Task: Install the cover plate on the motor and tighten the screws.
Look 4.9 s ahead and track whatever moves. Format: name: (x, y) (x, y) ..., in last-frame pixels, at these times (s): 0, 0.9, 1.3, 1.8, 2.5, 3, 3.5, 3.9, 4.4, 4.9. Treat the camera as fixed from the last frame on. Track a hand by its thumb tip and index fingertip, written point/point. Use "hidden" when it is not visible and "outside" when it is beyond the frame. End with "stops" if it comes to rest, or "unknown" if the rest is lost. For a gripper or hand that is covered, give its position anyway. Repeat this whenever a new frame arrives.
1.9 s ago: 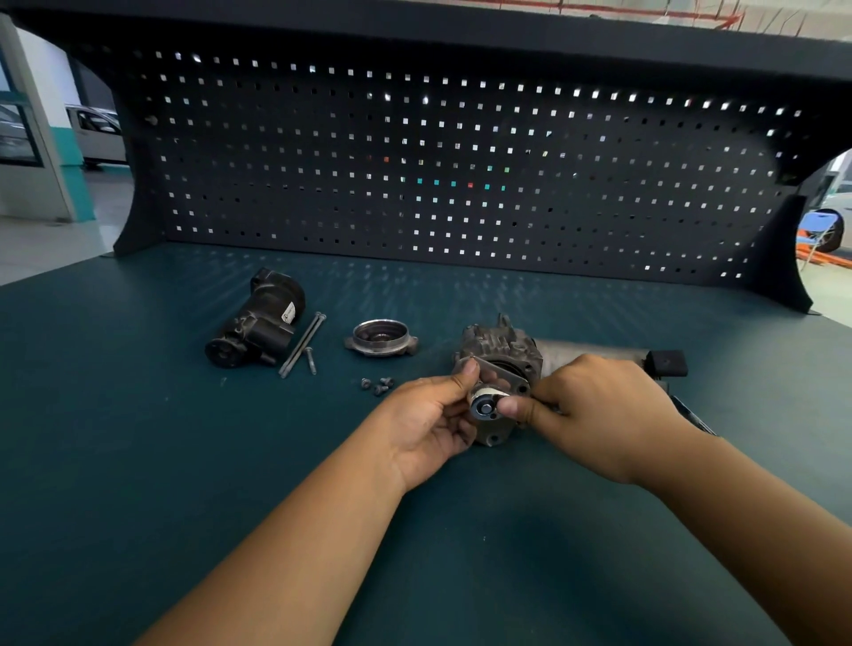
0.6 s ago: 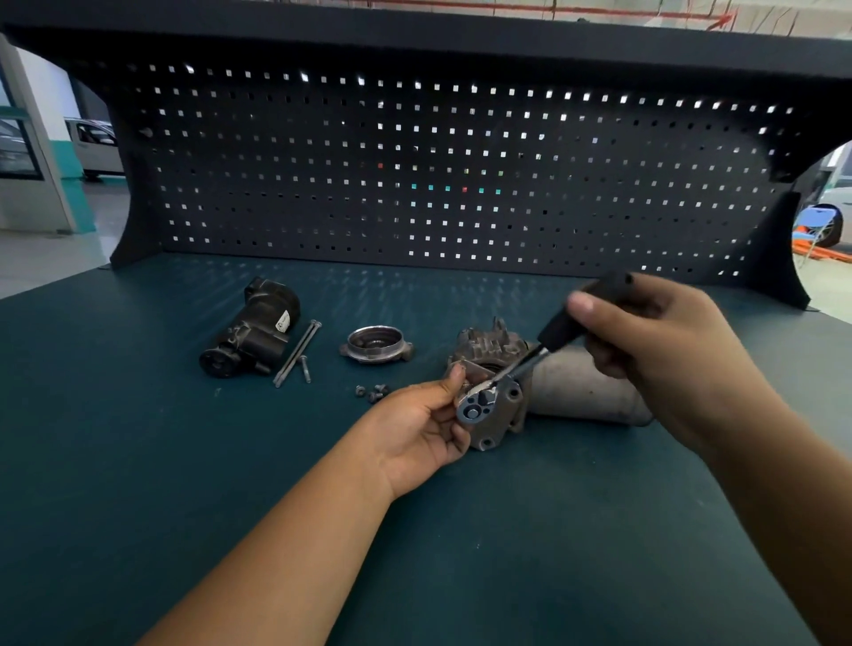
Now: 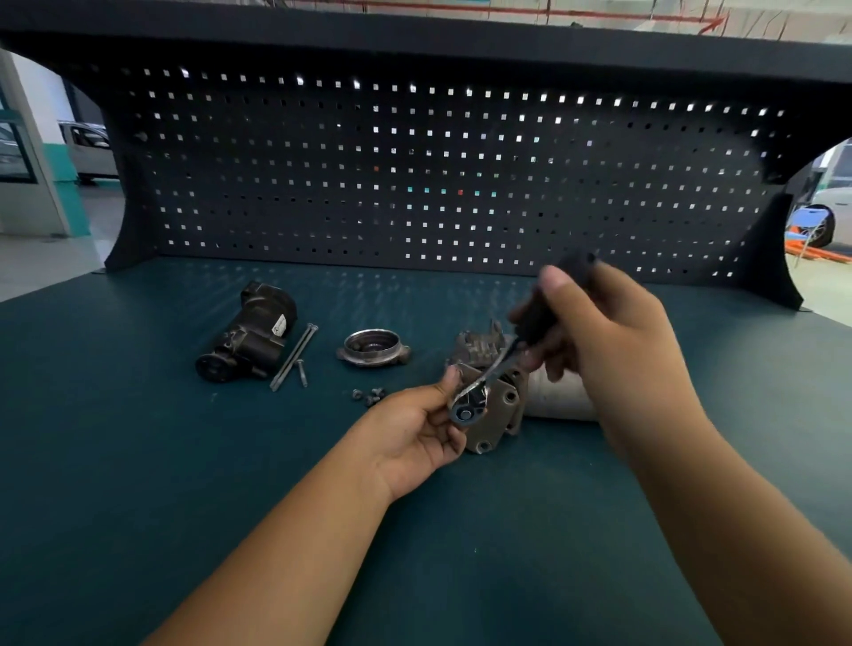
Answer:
ratchet wrench with black handle: (522, 337) (439, 328) (554, 386) (557, 386) (473, 338) (442, 340) (410, 369) (446, 342) (554, 366) (564, 389)
left hand: (464, 377)/(474, 387) (460, 396)/(481, 392) (465, 386)/(476, 388) (464, 383)/(477, 393) (466, 390)/(477, 392) (461, 398)/(475, 402) (463, 391)/(473, 398) (452, 408)/(462, 395) (469, 384)/(485, 385) (465, 397)/(491, 399)
right hand: (539, 265)/(529, 295) (408, 326)/(435, 337) (560, 356)/(539, 365) (579, 358)/(550, 371) (446, 329)/(449, 356) (434, 351)/(444, 379) (411, 374)/(412, 399) (436, 354)/(440, 385) (547, 356)/(503, 378) (552, 377)/(517, 391)

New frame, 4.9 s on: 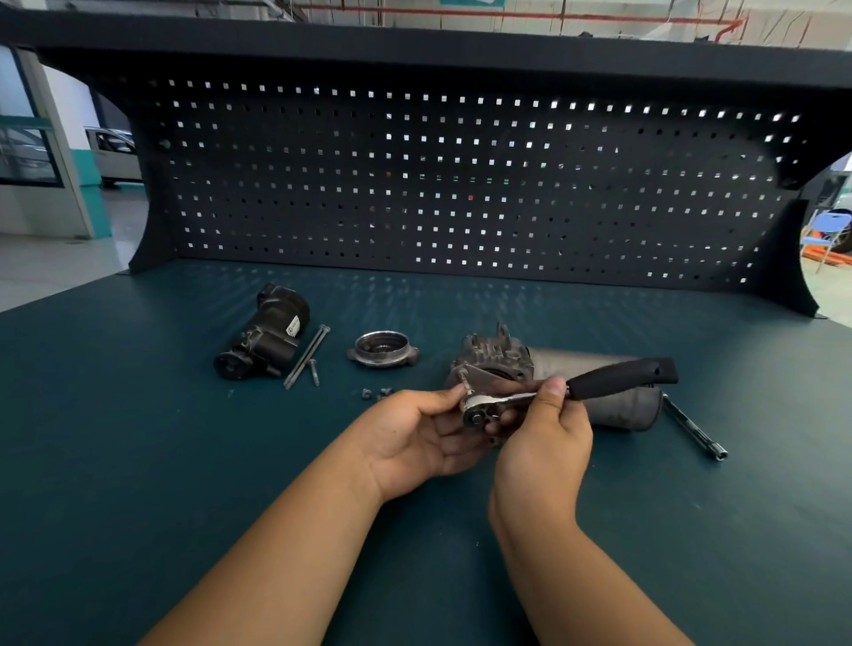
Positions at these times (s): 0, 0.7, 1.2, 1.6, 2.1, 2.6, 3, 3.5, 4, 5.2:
ratchet wrench with black handle: (566, 390) (539, 429) (555, 396) (426, 334) (424, 350) (469, 322) (552, 399) (384, 316) (538, 356) (556, 369)
left hand: (470, 396)/(495, 399) (472, 390)/(484, 404) (471, 387)/(486, 395) (458, 388)/(475, 387) (475, 394)/(488, 388) (469, 376)/(482, 395) (472, 390)/(490, 394) (463, 397)/(472, 401) (460, 382)/(496, 393) (475, 396)/(493, 396)
right hand: (555, 378)/(520, 392) (530, 413)/(513, 406) (530, 373)/(511, 383) (404, 335)/(436, 364) (440, 368)/(430, 324) (437, 234)/(453, 278) (594, 355)/(611, 383) (344, 304)/(384, 327) (556, 286)/(572, 324) (591, 312)/(568, 331)

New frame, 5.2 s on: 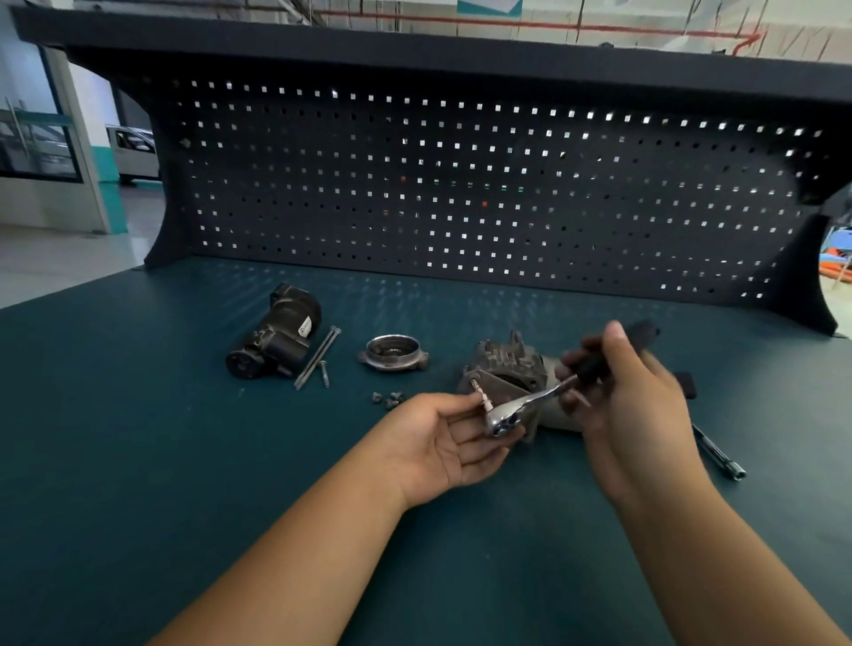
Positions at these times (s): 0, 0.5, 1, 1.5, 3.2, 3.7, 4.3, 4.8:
ratchet wrench with black handle: (572, 380) (588, 398) (623, 426) (611, 405) (411, 300) (431, 286) (559, 341) (565, 344)
square metal cover plate: (503, 404) (502, 406) (496, 409) (500, 406) (515, 389) (529, 388) (508, 410) (509, 409)
left hand: (489, 404)/(507, 405) (479, 384)/(486, 411) (468, 413)/(453, 421) (475, 414)/(458, 423) (443, 420)/(449, 439) (442, 424)/(444, 440) (471, 415)/(463, 427) (474, 415)/(462, 426)
right hand: (611, 323)/(587, 342) (640, 343)/(609, 367) (652, 349)/(628, 383) (670, 325)/(627, 351) (367, 273)/(411, 313) (388, 259)/(422, 304) (561, 283)/(573, 257) (561, 339)/(568, 319)

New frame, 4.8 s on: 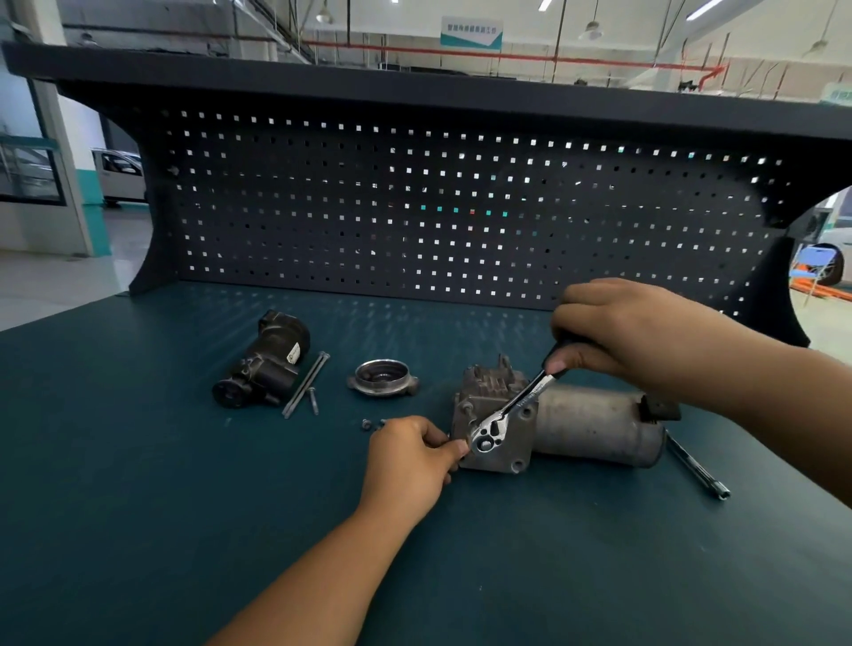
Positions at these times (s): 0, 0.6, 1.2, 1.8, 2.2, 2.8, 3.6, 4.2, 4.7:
ratchet wrench with black handle: (550, 372) (561, 464) (554, 409) (554, 396) (531, 488) (529, 355) (520, 479) (555, 454) (486, 370)
left hand: (463, 441)/(452, 453) (447, 446)/(451, 456) (465, 437)/(456, 453) (455, 442)/(455, 453) (453, 450)/(455, 458) (467, 434)/(457, 453) (456, 440)/(452, 455) (473, 411)/(493, 420) (474, 412)/(490, 423)
right hand: (546, 368)/(553, 346) (548, 478)/(604, 485) (541, 413)/(571, 413) (533, 404)/(564, 387) (507, 490)/(551, 518) (509, 369)/(543, 350) (499, 482)/(536, 518) (522, 461)/(570, 479) (474, 342)/(497, 352)

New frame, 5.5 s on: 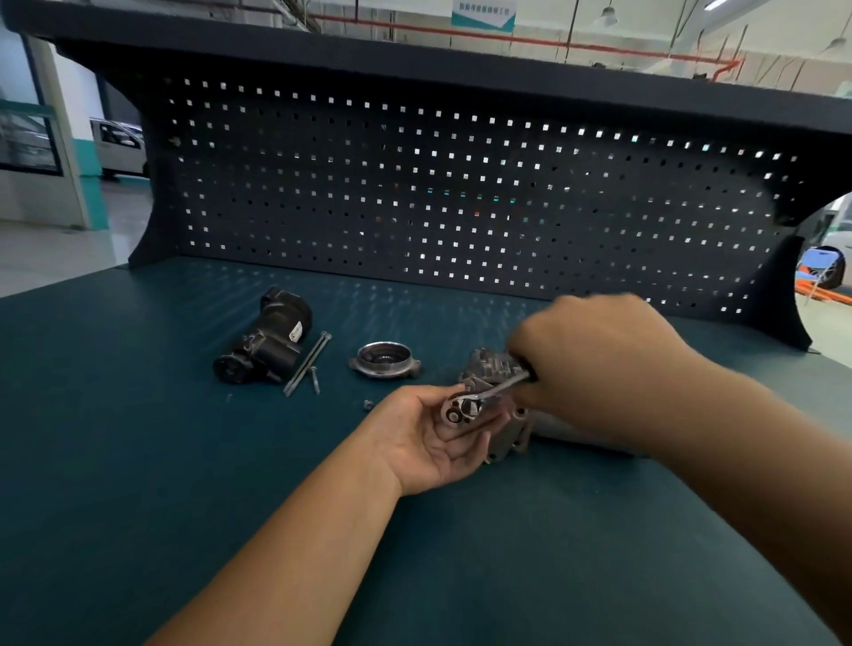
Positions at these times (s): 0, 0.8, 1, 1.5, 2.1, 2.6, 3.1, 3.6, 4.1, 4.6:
ratchet wrench with black handle: (526, 373) (545, 454) (530, 384) (541, 440) (540, 387) (546, 450) (543, 455) (544, 394) (551, 412) (533, 444)
left hand: (474, 396)/(499, 402) (477, 393)/(493, 403) (471, 395)/(493, 402) (476, 388)/(503, 398) (474, 393)/(493, 398) (456, 423)/(441, 418) (466, 428)/(449, 425) stops
right hand: (494, 368)/(546, 358) (500, 452)/(558, 482) (516, 364)/(554, 364) (509, 440)/(561, 476) (501, 396)/(564, 384) (498, 447)/(556, 479) (493, 451)/(556, 483) (504, 405)/(568, 387) (513, 420)/(581, 434) (492, 447)/(557, 481)

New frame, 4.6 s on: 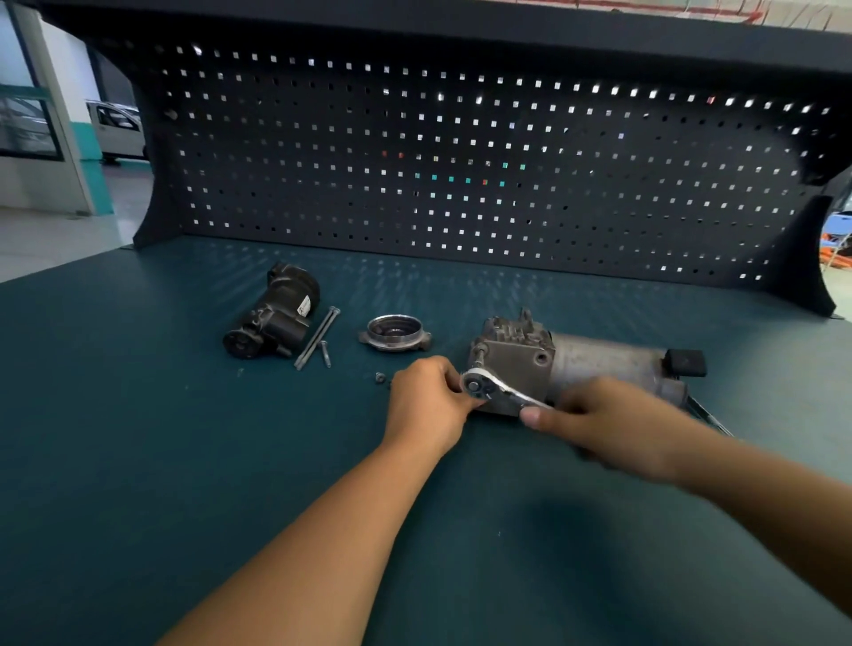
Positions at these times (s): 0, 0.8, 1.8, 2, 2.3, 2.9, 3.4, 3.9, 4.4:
ratchet wrench with black handle: (551, 410) (469, 329) (530, 412) (564, 377) (488, 331) (525, 310) (539, 314) stops
right hand: (509, 413)/(576, 447) (457, 313)/(457, 288) (506, 410)/(551, 451) (523, 384)/(591, 386) (469, 329)/(498, 265) (513, 346)/(543, 298) (528, 357)/(552, 308) (513, 352)/(560, 304) (505, 344)/(580, 299)

